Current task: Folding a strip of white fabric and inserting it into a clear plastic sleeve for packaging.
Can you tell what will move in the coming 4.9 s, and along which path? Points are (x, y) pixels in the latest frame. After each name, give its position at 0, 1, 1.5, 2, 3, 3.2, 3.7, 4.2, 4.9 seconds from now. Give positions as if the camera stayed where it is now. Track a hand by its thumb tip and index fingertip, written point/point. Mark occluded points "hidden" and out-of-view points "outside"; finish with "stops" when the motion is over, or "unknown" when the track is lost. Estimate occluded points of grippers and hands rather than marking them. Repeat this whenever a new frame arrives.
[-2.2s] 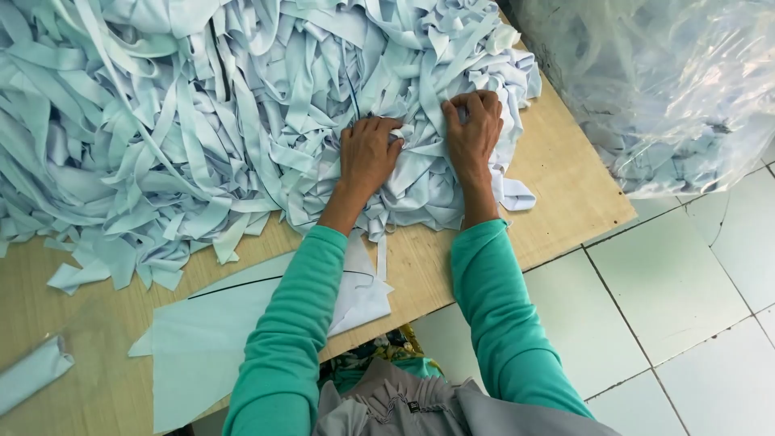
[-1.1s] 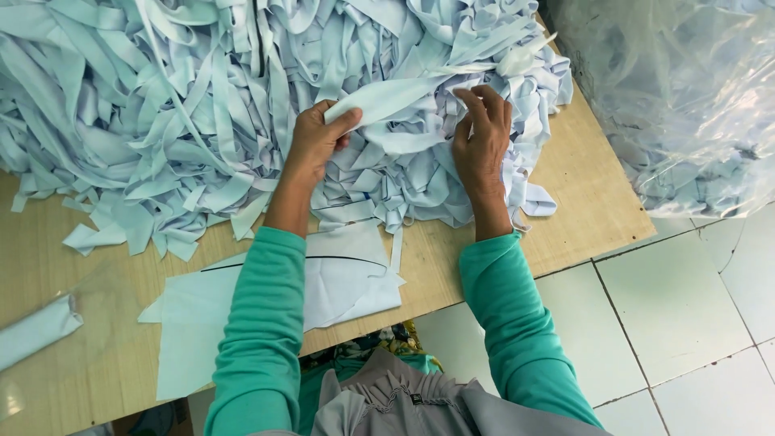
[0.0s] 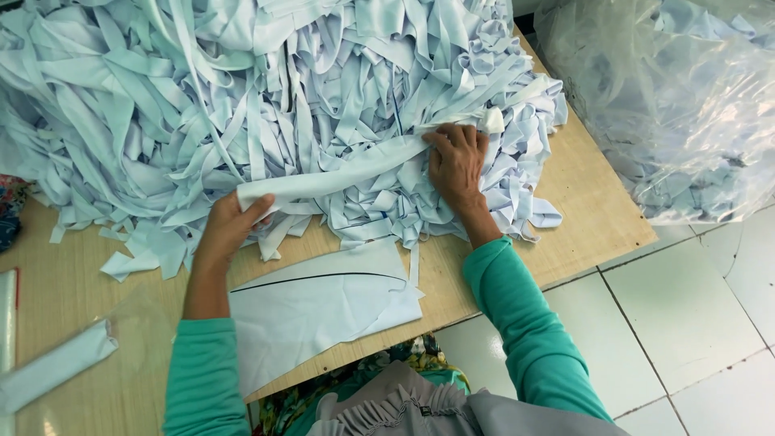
tapered white fabric scrap: hidden hidden (343, 104) (343, 104) (340, 173) (339, 168) (435, 153) (507, 152) (507, 152)
left hand: (274, 196)/(269, 200) (367, 145)/(354, 135) (363, 145)/(354, 140) (343, 155)/(334, 144) (276, 185)/(281, 191) (261, 178)/(266, 188) (339, 139)/(329, 141) (333, 148)/(331, 138) (282, 153)/(275, 159)
right hand: (436, 144)/(426, 139) (381, 127)/(369, 120) (381, 87)/(382, 83) (382, 193)/(388, 198) (392, 176)/(384, 171) (376, 184)/(371, 182) (500, 129)/(494, 129) (432, 155)/(409, 148) (429, 169)/(422, 168)

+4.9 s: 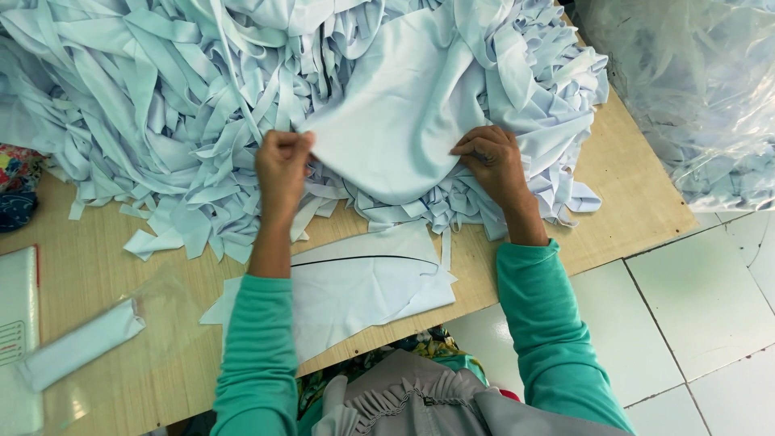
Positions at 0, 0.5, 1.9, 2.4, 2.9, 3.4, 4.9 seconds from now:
long white fabric strip: hidden hidden (387, 93) (374, 114) (365, 119) (319, 193) (359, 258)
wide white fabric panel: (400, 119) (395, 114) (383, 167) stops
left hand: (310, 135)/(301, 141) (279, 131)/(277, 126) (298, 113)/(294, 106) (255, 189)/(246, 182) (325, 188)/(316, 179) (216, 228)/(223, 216) (197, 338)/(196, 331)
right hand: (461, 153)/(454, 152) (483, 129)/(482, 125) (473, 91)/(446, 47) (413, 128)/(407, 125) (329, 178)/(319, 177) (409, 175)/(396, 176) (525, 194)/(519, 181)

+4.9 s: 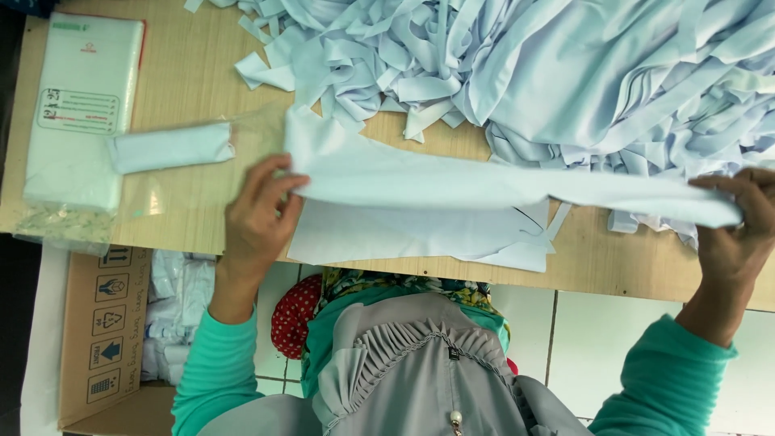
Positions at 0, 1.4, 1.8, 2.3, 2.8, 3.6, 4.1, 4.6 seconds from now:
long white fabric strip: (484, 182) (466, 214) (484, 217) (495, 221) (475, 220) (442, 213) stops
left hand: (294, 187)/(300, 180) (314, 255)/(336, 247) (412, 237)/(416, 219) (412, 235)/(414, 208) (426, 225)/(430, 209) (404, 210)/(408, 187) (419, 194)/(426, 170) (407, 184)/(423, 209)
right hand: (695, 196)/(699, 178) (673, 237)/(664, 226) (734, 232)/(722, 214) (733, 262)/(741, 239) (611, 238)/(608, 224) (545, 231)/(552, 213) (500, 237)/(506, 223) (481, 218)/(482, 227)

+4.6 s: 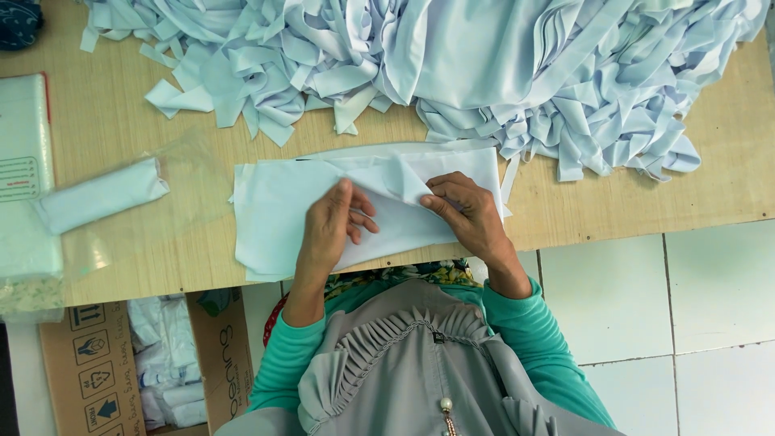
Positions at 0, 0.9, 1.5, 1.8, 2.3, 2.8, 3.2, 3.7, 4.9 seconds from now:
long white fabric strip: (387, 203) (377, 204) (372, 203) (375, 201) (357, 193) (357, 193) (353, 182) (360, 186) (358, 190)
left hand: (341, 182)/(369, 202) (344, 214)/(308, 162) (329, 196)/(320, 162) (344, 200)/(340, 176) (326, 238)/(331, 227) (240, 268)/(242, 256) (236, 273)/(243, 255) (252, 279)/(258, 267) (245, 260)/(245, 257)
right hand: (423, 198)/(429, 207) (408, 230)/(402, 201) (408, 216)/(408, 178) (487, 181)/(476, 163) (552, 165)/(547, 155) (356, 220)/(351, 214) (339, 246)/(340, 242) (339, 267)/(332, 249) (320, 256)/(321, 250)

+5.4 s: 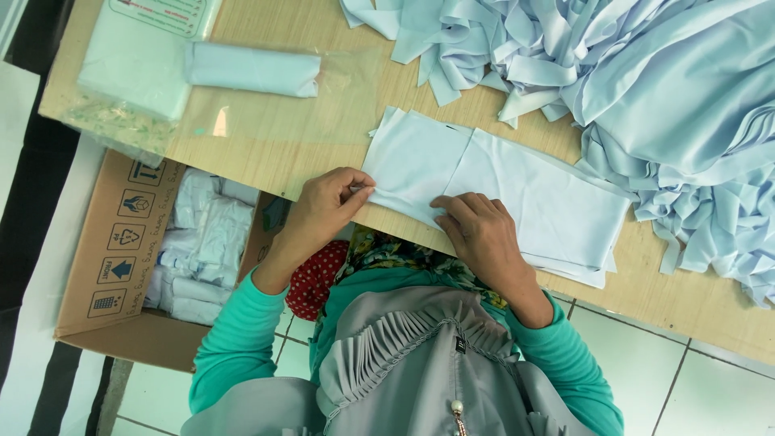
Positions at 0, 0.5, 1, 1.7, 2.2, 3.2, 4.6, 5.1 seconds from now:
long white fabric strip: (490, 182) (495, 180) (503, 183) (508, 187) (500, 186) (510, 191) stops
left hand: (368, 188)/(371, 186) (355, 193)/(352, 207) (381, 195)/(370, 193) (399, 195)/(386, 174) (381, 190)/(349, 152) (403, 202)/(386, 154) (400, 205)/(377, 160) (401, 212)/(411, 181)
right hand: (440, 214)/(436, 204) (453, 217)/(419, 214) (453, 219)/(418, 213) (453, 220)/(418, 214) (454, 222)/(418, 211) (453, 224)/(409, 200) (451, 217)/(420, 212) (448, 216)/(425, 207)

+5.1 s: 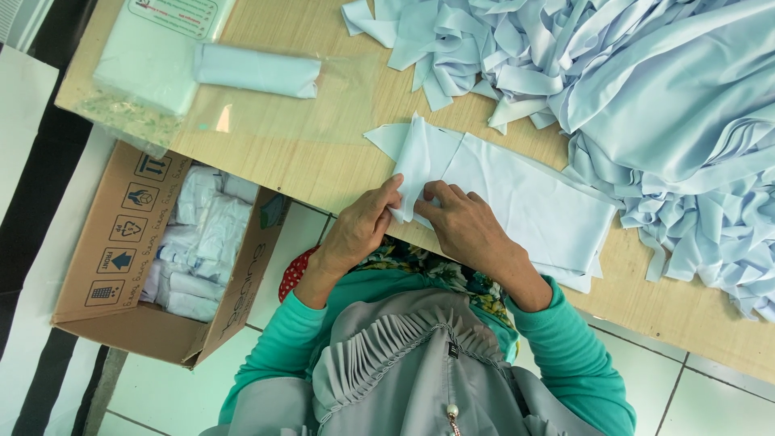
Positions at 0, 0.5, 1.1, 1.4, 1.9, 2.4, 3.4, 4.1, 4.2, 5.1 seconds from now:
left hand: (389, 209)/(397, 177) (398, 207)/(404, 167) (374, 184)/(374, 170) (369, 166)/(348, 139) (357, 165)/(359, 113) (368, 170)/(353, 171) (388, 148)/(376, 147) (411, 159)/(420, 130) (415, 164)/(417, 133) (406, 189)/(419, 151)

